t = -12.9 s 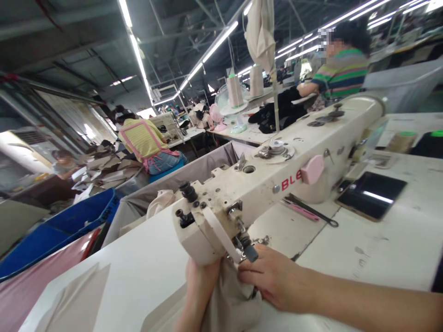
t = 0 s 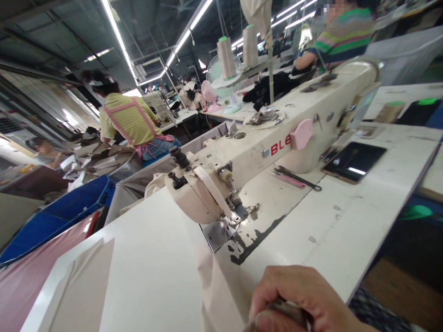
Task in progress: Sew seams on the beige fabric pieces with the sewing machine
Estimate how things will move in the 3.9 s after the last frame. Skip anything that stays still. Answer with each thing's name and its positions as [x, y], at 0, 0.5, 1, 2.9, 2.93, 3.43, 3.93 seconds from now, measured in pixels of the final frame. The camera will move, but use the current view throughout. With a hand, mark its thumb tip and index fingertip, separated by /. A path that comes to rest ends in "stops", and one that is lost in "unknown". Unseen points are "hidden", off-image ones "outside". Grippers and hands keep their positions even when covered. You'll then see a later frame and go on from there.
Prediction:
beige fabric garment piece: [225, 300] [220, 270] [218, 262] [189, 249] [188, 250] [186, 256] [178, 246]
right hand: [251, 323]/[251, 331] [244, 244]/[247, 248] [246, 250]/[237, 245] [256, 256]/[238, 250] [256, 256]/[237, 248] [255, 259]/[238, 252] [250, 250]/[238, 242]

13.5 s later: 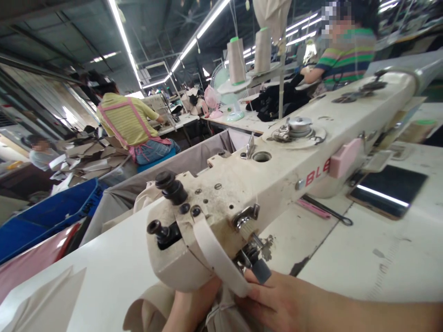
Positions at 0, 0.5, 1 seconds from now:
beige fabric garment piece: [218, 317] [191, 312] [184, 313]
right hand: [257, 322]/[239, 307] outside/[236, 295] outside/[231, 310]

